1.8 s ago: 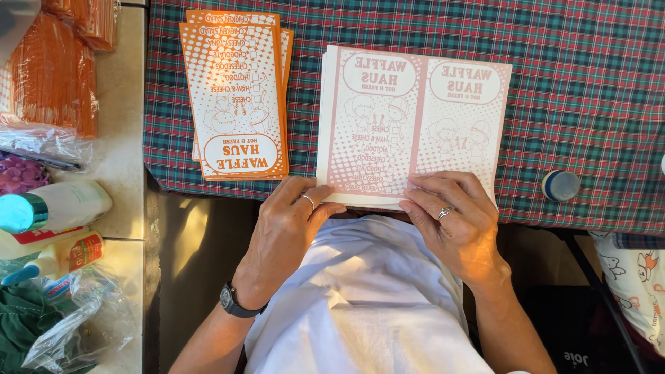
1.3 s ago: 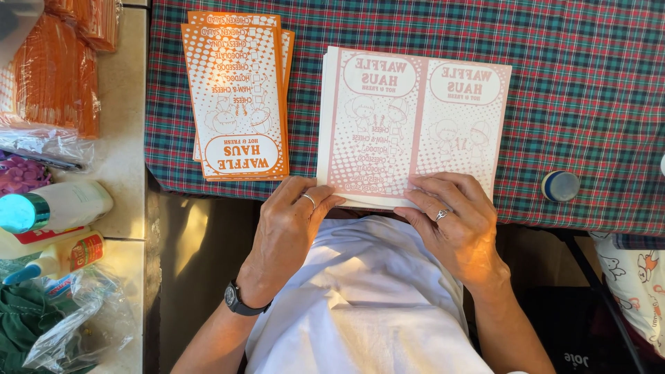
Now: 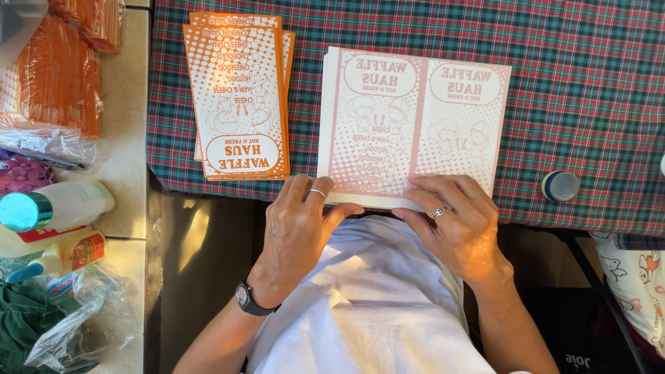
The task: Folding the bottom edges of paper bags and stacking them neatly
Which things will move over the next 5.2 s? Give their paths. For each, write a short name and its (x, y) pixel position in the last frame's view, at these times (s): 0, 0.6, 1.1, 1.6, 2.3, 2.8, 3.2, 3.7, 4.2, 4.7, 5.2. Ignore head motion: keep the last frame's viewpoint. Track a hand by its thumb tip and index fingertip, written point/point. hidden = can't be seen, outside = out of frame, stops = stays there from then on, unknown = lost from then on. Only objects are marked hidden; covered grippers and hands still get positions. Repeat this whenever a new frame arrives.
left hand: (358, 206)/(329, 187) (359, 208)/(330, 187) (349, 197)/(328, 189) (332, 209)/(330, 191) (333, 200)/(326, 194) (334, 182)/(320, 188) (334, 179)/(320, 187) (333, 180)/(318, 187) (333, 179)/(318, 186) (336, 184)/(348, 191) (347, 209)/(361, 189)
right hand: (395, 201)/(405, 193) (398, 197)/(402, 197) (402, 193)/(403, 199) (399, 193)/(401, 198) (400, 193)/(404, 197) stops

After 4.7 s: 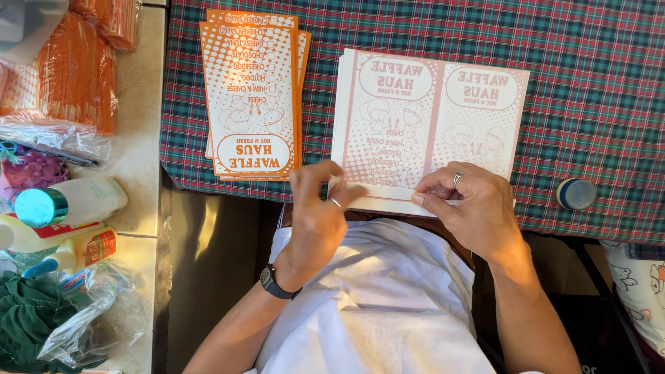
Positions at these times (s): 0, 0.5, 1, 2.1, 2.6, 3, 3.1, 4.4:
small round dark blue jar: (576, 193) (576, 193) (576, 193) (576, 193) (576, 193) (576, 193) (575, 191) (467, 207)
left hand: (349, 187)/(360, 194) (360, 213)/(374, 193) (392, 240)/(408, 198) (371, 222)/(427, 197) (364, 213)/(428, 196) (371, 224)/(426, 196) (380, 246)/(427, 197) (362, 226)/(422, 197)
right hand: (419, 197)/(420, 193) (418, 195)/(421, 193) (437, 196)/(441, 195) (467, 204)/(480, 201) (473, 201)/(495, 195) (534, 200)/(533, 196) (560, 187)/(595, 189) (462, 214)/(468, 199)

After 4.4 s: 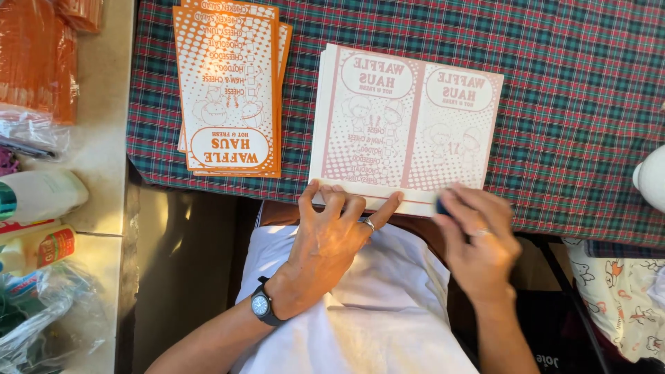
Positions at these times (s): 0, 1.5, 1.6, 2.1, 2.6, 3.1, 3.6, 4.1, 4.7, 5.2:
Waffle Haus printed paper bag sheet: (409, 129) (406, 133) (410, 133) (408, 135) (411, 130) (413, 133) (415, 135) (387, 136) (403, 113) (401, 113)
small round dark blue jar: (445, 205) (369, 189) (352, 185) (342, 189) (312, 171) (275, 140) stops
stack of folded orange paper bags: (229, 90) (229, 90) (229, 90) (229, 90) (229, 90) (211, 66) stops
left hand: (342, 224)/(401, 195) (381, 206)/(376, 196) (362, 203)/(362, 197) (339, 198)/(344, 189) (322, 187)/(321, 180) (317, 186)/(322, 192) (318, 191)/(314, 202) (324, 190)/(337, 184) (387, 199)/(390, 211) (419, 210)/(414, 196)
right hand: (439, 212)/(446, 197) (386, 208)/(385, 200) (384, 209)/(383, 201) (385, 210)/(382, 203) (383, 207)/(381, 200) (384, 208)/(383, 201) (372, 199)/(383, 196) (423, 195)/(420, 204) (453, 205)/(450, 206) (451, 201)/(453, 204)

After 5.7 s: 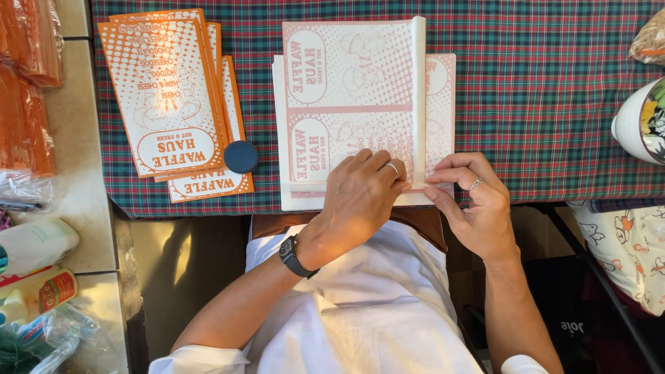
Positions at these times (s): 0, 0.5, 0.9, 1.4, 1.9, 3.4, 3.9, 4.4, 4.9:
left hand: (410, 183)/(396, 182) (400, 180)/(391, 183) (399, 178)/(392, 184) (399, 179)/(393, 182) (402, 184)/(396, 169) (315, 183)/(296, 192) (307, 184)/(283, 185) (292, 200)/(312, 193) (268, 160)/(257, 141)
right hand: (426, 185)/(428, 179) (423, 178)/(428, 181) (421, 179)/(428, 182) (420, 179)/(427, 181) (432, 194)/(428, 201) (383, 211)/(376, 192) (392, 209)/(376, 192) (389, 208)/(379, 193) (392, 213)/(377, 194)

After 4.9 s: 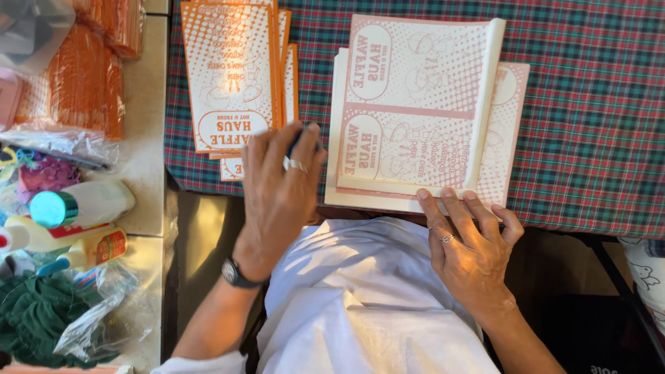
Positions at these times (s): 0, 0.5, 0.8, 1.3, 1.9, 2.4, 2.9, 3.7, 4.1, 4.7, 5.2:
Waffle Haus printed paper bag sheet: (418, 107) (421, 107) (417, 108) (416, 107) (416, 108) (415, 107) (413, 108) (414, 107) (412, 111) (413, 109) (390, 128)
small round dark blue jar: (299, 140) (301, 174) (344, 182) (366, 187) (335, 183) hidden hidden (297, 175) (429, 208) (520, 207) (544, 198)
left hand: (323, 148)/(315, 127) (313, 180)/(310, 157) (355, 198)/(358, 175) (385, 203)/(380, 179) (357, 190)/(348, 173) (383, 199)/(379, 175) (430, 209)/(425, 181) (324, 177)/(312, 155) (439, 224)/(426, 194) (416, 216)/(412, 197) (390, 217)/(386, 214)
right hand: (436, 218)/(423, 197) (440, 219)/(427, 194) (449, 217)/(425, 197) (481, 228)/(468, 185) (479, 229)/(464, 190) (480, 228)/(462, 194) (482, 235)/(464, 200) (477, 221)/(460, 195) (424, 228)/(433, 198) (499, 201)/(522, 195) (522, 187)/(548, 178)

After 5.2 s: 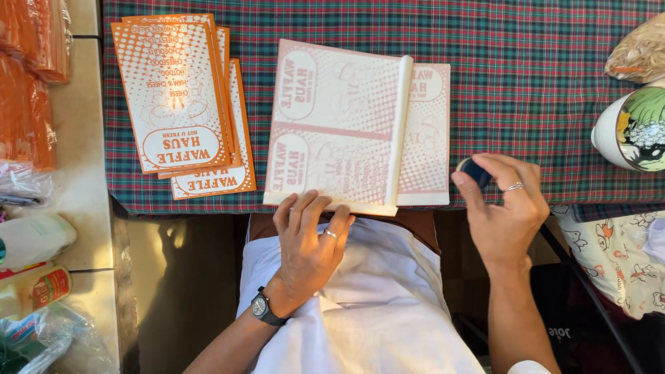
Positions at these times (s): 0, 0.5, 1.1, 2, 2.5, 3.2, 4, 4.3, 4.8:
Waffle Haus printed paper bag sheet: (338, 129) (332, 129) (337, 144) (326, 210) (328, 221) (336, 223) (352, 218) (384, 199) (370, 121)
small round dark blue jar: (474, 173) (407, 87) (484, 98) stops
left hand: (349, 212)/(345, 210) (375, 218)/(387, 202) (404, 212)/(399, 213) (381, 185)/(377, 169) (354, 174)/(347, 169) (358, 191)/(352, 181) (356, 185)/(352, 181) (390, 175)/(394, 171) (345, 189)/(347, 189)
right hand: (458, 169)/(477, 158) (378, 91)/(401, 78) (439, 131)/(430, 143) (389, 201)/(379, 193) (392, 233)/(396, 231) (400, 235)/(400, 232) (395, 223)/(402, 220) (422, 207)/(445, 181) (396, 183)/(394, 191)

